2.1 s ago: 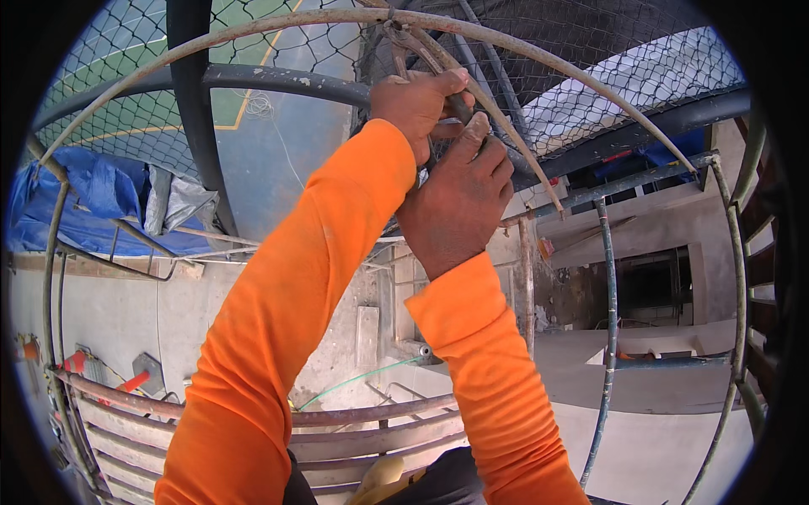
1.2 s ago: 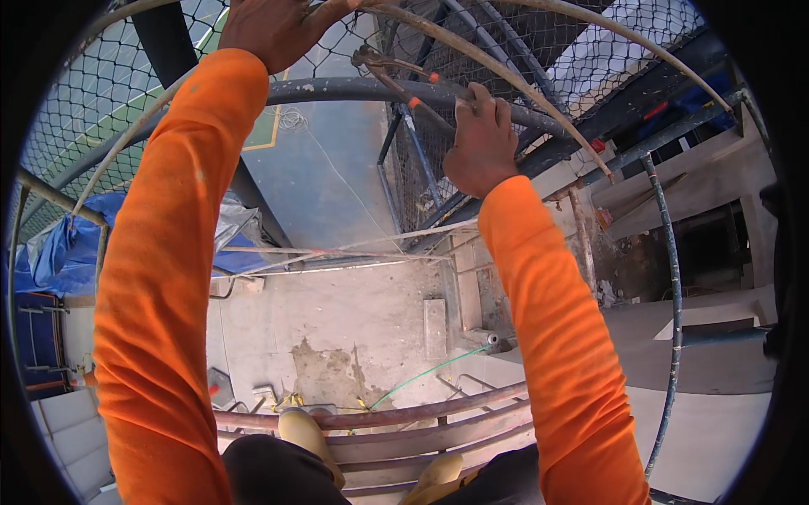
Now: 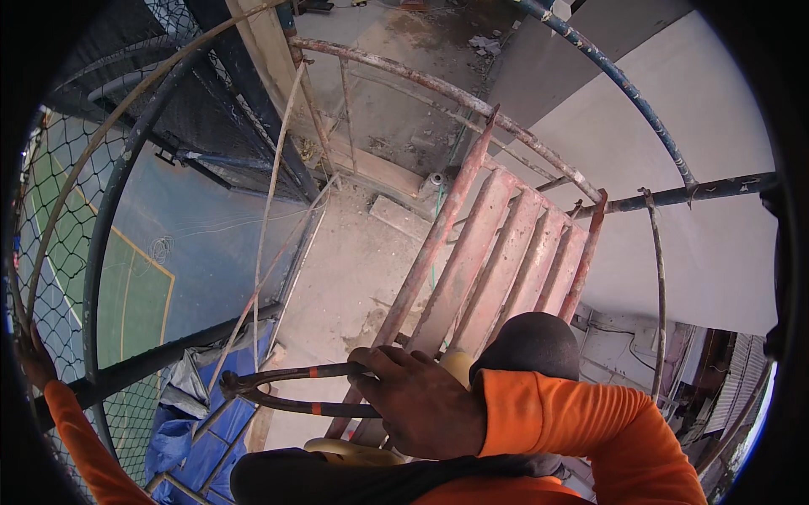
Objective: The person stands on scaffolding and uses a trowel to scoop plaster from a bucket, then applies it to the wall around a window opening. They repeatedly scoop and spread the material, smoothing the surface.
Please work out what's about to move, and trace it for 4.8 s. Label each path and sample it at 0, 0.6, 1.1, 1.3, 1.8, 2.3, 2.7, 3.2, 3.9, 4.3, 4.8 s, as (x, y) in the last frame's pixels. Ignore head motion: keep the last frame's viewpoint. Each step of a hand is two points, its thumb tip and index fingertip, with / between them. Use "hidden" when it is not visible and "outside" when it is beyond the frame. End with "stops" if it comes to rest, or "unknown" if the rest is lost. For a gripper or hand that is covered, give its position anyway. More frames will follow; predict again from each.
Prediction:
metal pincers with orange bands: (303, 389) (272, 343) (312, 311) (310, 309) (352, 237) (603, 303) hidden hidden hidden hidden hidden
right hand: (391, 415)/(362, 380) (356, 415)/(324, 396) (346, 381)/(315, 364) (342, 383)/(314, 367) (341, 286)/(331, 275) (603, 372)/(600, 360) unknown

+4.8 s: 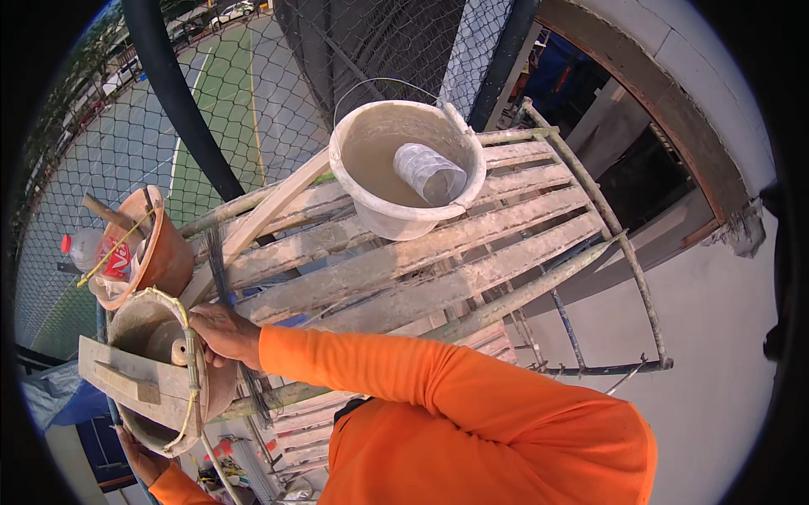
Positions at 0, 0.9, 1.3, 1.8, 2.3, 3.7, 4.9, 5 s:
plaster bucket with yellow handle: (171, 369) (165, 415) (204, 394) (642, 181) (593, 192) (564, 144) stops
wooden plastering float: (130, 381) (130, 381) (130, 381) (130, 381) (130, 381) (543, 109) (503, 179) (498, 192)
white water bucket with wire handle: (407, 164) (407, 164) (407, 164) (407, 164) (407, 164) (407, 164) (398, 169) (391, 173)
left hand: (117, 431)/(127, 409) (90, 375)/(102, 349) (78, 303)/(108, 250) (601, 44)/(594, 73) (542, 131)/(540, 144) (566, 237)/(559, 220) (343, 204)/(336, 203) (333, 212)/(326, 209)
right hand: (182, 311)/(189, 337) (196, 394)/(192, 396) (589, 224)/(575, 254) (695, 168)/(691, 161) (638, 195)/(636, 191) (563, 115)/(561, 106) (528, 199)/(529, 179) (522, 210)/(525, 189)

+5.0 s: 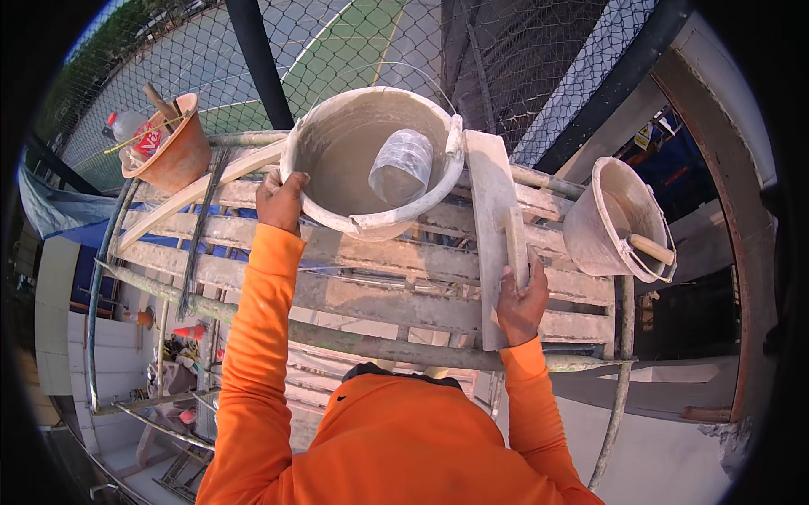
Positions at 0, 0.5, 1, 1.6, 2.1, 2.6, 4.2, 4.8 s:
wooden plastering float: (502, 237) (475, 236) (181, 220) (192, 295) (234, 286) (234, 286) hidden hidden
white water bucket with wire handle: (372, 162) (285, 188) stops
bundle of tie wires: (200, 230) (200, 230) (200, 230) (200, 230) (204, 230) (138, 190) hidden hidden
left hand: (301, 176)/(299, 171) (216, 221)/(216, 212) (169, 321)/(171, 301) (187, 303)/(177, 297) (212, 248)/(198, 248) (150, 253)/(147, 254) (381, 335)/(374, 304) (501, 370)/(517, 325)
right hand: (509, 269)/(528, 248) (491, 273)/(508, 249) (299, 317)/(257, 256) (275, 381)/(248, 364) (363, 342)/(351, 323) (365, 338)/(356, 322) (505, 364)/(518, 350) (616, 422)/(615, 423)

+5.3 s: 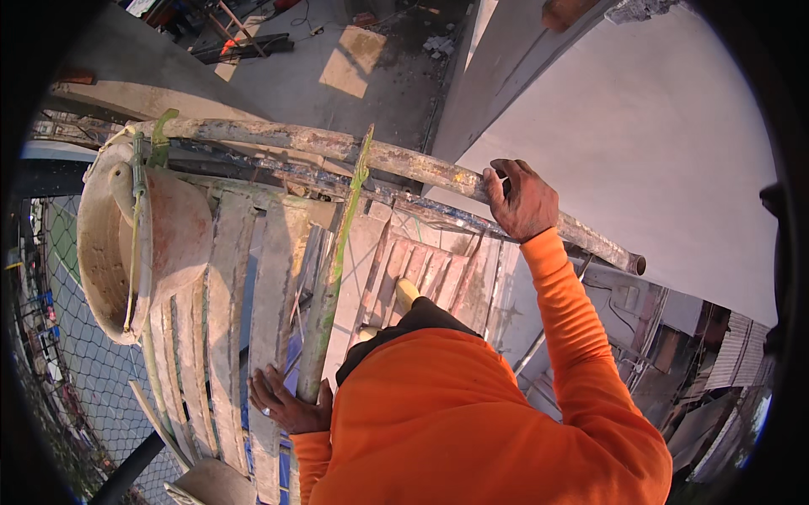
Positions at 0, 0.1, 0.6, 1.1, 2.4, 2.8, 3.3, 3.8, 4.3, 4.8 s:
right hand: (488, 171)/(498, 166) (488, 172)/(499, 168) (488, 173)/(499, 170) (490, 175)/(500, 170) (502, 179)/(505, 177) (505, 180)/(506, 178) (501, 183)/(505, 177) (500, 187)/(505, 179) (505, 186)/(506, 181) (506, 187)/(510, 189)

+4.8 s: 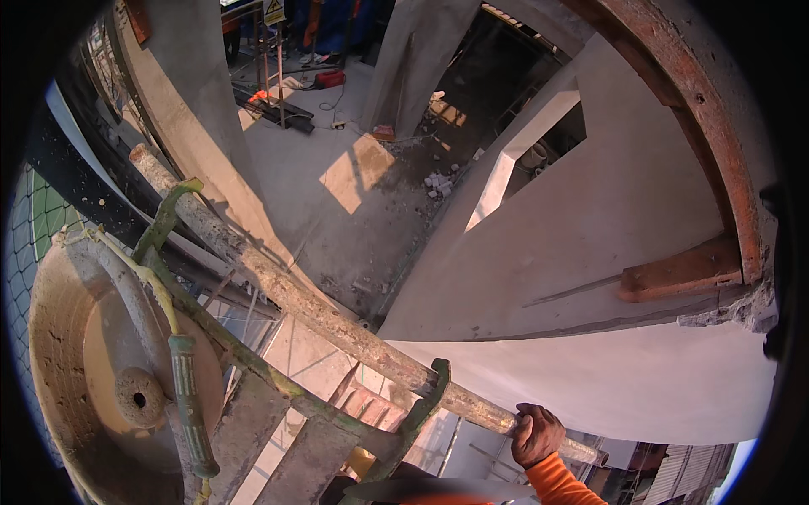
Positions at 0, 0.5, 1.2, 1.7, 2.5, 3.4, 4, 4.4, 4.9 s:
right hand: (525, 415)/(521, 410) (528, 419)/(526, 410) (524, 417)/(524, 409) (523, 405)/(523, 404) (525, 388)/(527, 388) (526, 387)/(529, 383) (523, 391)/(525, 390) stops

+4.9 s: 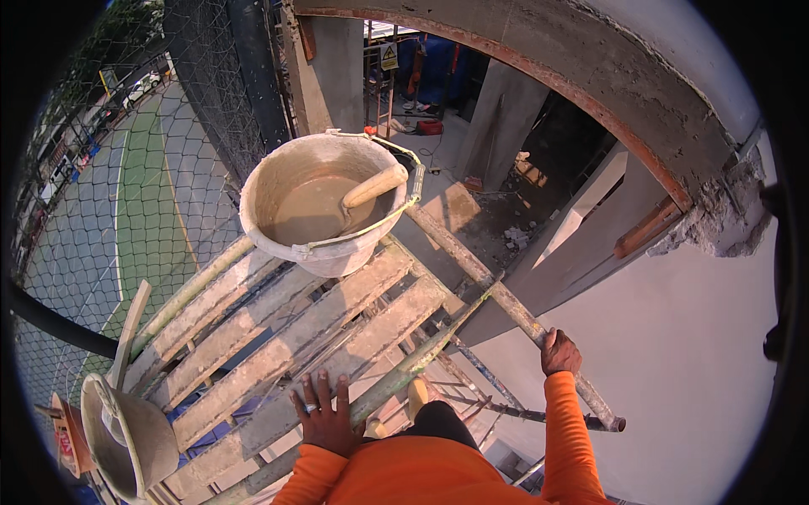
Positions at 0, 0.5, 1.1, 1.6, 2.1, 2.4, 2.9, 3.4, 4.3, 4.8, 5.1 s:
left hand: (364, 419)/(339, 379) (383, 396)/(338, 366) (374, 383)/(333, 360) (371, 389)/(334, 358) (368, 386)/(331, 358) (365, 387)/(331, 358) (368, 386)/(331, 359) stops
right hand: (553, 330)/(553, 340) (531, 301)/(534, 298) (657, 260)/(539, 173) (669, 267)/(579, 265) (486, 234)/(482, 223) (482, 262)/(489, 252) (488, 224)/(501, 208) (513, 149)/(519, 127) (512, 206)/(521, 182) (509, 212)/(517, 190) (503, 236)/(509, 219)

